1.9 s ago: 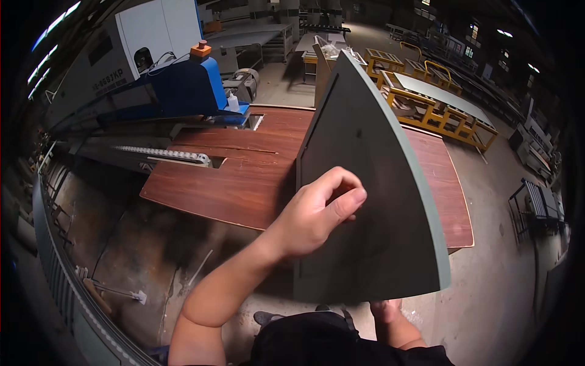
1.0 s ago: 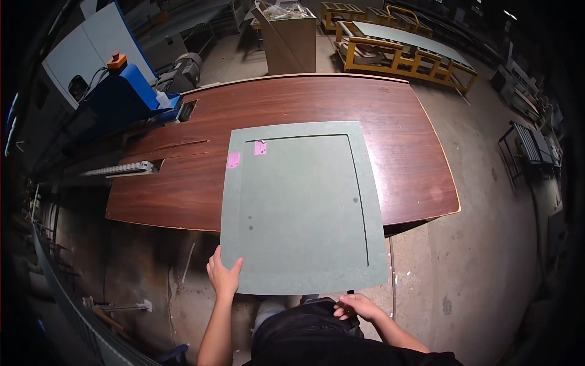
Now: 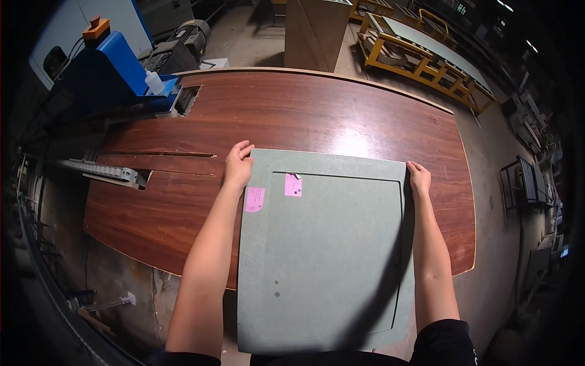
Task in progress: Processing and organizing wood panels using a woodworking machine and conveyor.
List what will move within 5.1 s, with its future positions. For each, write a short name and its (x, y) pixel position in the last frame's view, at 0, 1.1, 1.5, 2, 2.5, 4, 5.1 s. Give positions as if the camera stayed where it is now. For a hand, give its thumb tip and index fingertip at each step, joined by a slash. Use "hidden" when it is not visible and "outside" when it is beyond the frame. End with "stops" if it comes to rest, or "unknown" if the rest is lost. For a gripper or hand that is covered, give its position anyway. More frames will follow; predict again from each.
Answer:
green door panel with two pink labels: (327, 252) (315, 300) (175, 365) outside outside outside outside
left hand: (252, 158)/(247, 142) (254, 324)/(248, 324) outside outside outside outside outside
right hand: (409, 163)/(411, 163) (408, 290)/(405, 282) (314, 315)/(312, 297) outside/(133, 363) outside outside (170, 277)/(162, 262)

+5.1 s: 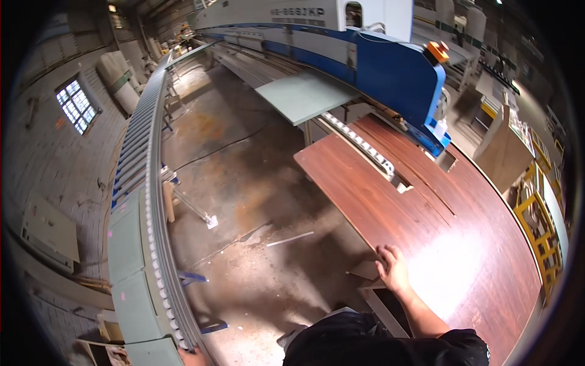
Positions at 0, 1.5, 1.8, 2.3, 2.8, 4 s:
green door panel with pink label and beige tape: (306, 94) (306, 94) (306, 94) (306, 94) (393, 150) (439, 199)
left hand: (192, 347)/(179, 349) (322, 242)/(322, 229) (330, 237)/(330, 228) (302, 163)/(296, 153) (320, 140)/(314, 139) (308, 183)/(339, 193)
right hand: (377, 264)/(382, 250) (406, 270)/(418, 264) (406, 271)/(418, 265) (408, 256)/(419, 253) (403, 215)/(415, 219) (408, 306)/(411, 309)

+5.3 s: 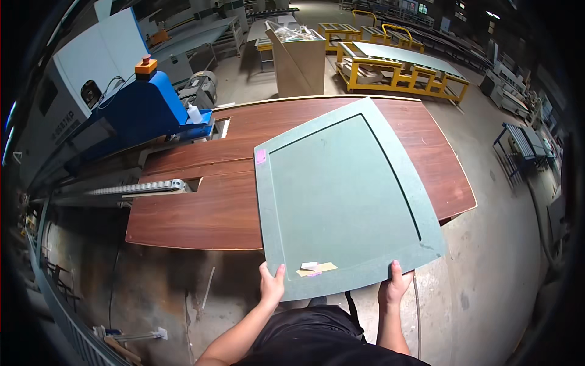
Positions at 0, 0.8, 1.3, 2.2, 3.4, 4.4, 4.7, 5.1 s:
green door panel with pink label and beige tape: (343, 197) (336, 220) (303, 249) hidden outside stops
left hand: (283, 266)/(267, 262) (261, 255)/(266, 258) (251, 279)/(250, 293) outside outside outside outside outside
right hand: (394, 263)/(408, 249) (409, 249)/(406, 251) (401, 257)/(393, 261) (147, 362)/(155, 355) outside outside outside (200, 321)/(192, 307)

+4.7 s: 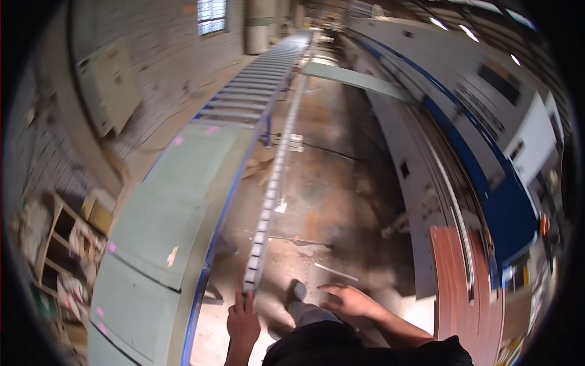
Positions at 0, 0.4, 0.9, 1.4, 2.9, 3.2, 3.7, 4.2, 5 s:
left hand: (258, 316)/(248, 294) (248, 318)/(245, 296) (234, 327)/(220, 309) (240, 342)/(221, 330) (240, 343)/(222, 333) unknown
right hand: (323, 306)/(320, 289) (394, 338)/(401, 326) (423, 359)/(442, 344) (426, 357)/(444, 342) (427, 357)/(443, 344) (427, 357)/(443, 344) (427, 358)/(444, 343) (429, 356)/(445, 342) (388, 335)/(397, 318)

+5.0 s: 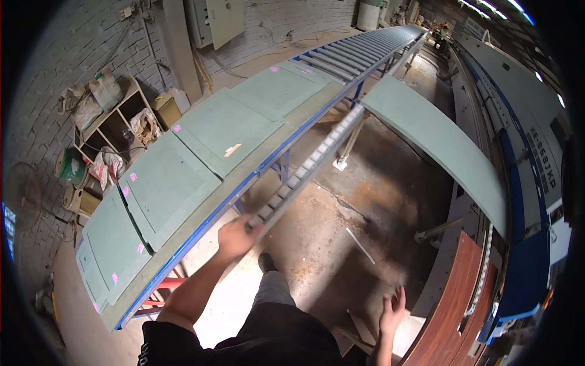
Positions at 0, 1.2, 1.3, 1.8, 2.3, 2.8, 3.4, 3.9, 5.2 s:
green door panel with pink label and beige tape: (224, 130) (234, 123) (231, 123) (259, 98) (263, 103) stops
long green door panel: (443, 142) (443, 142) (443, 142) (443, 142) (443, 142) (443, 142) (443, 142) (417, 301) outside
left hand: (261, 226)/(251, 217) (216, 150)/(222, 157) (219, 150)/(219, 161) (250, 115)/(243, 127) (257, 126)/(250, 123) (276, 212)/(274, 190) (272, 290)/(272, 278) (290, 286)/(304, 288) (186, 344)/(204, 347)
right hand: (385, 298)/(400, 288) (257, 133)/(259, 133) (256, 134)/(258, 132) (285, 109)/(284, 109) (290, 112)/(291, 116) (259, 136)/(258, 125) (362, 350)/(355, 353) (381, 361)/(374, 353) outside

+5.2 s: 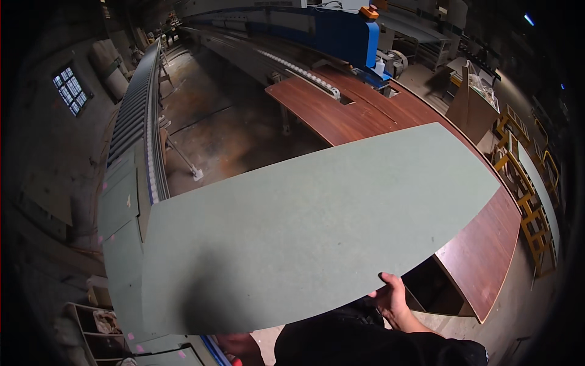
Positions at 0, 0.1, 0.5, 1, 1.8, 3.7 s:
long green door panel: (311, 229) (309, 232) (318, 217) (327, 183) (336, 100) (327, 133)
left hand: (218, 328)/(225, 314) (209, 327)/(210, 315) (195, 304)/(198, 285) (125, 256)/(147, 232) (273, 43)/(264, 22) (139, 193)/(147, 192)
right hand: (383, 273)/(381, 276) (384, 275)/(383, 278) (379, 273)/(372, 264) (395, 203)/(434, 197) (354, 39)/(357, 16) (480, 110)/(475, 101)

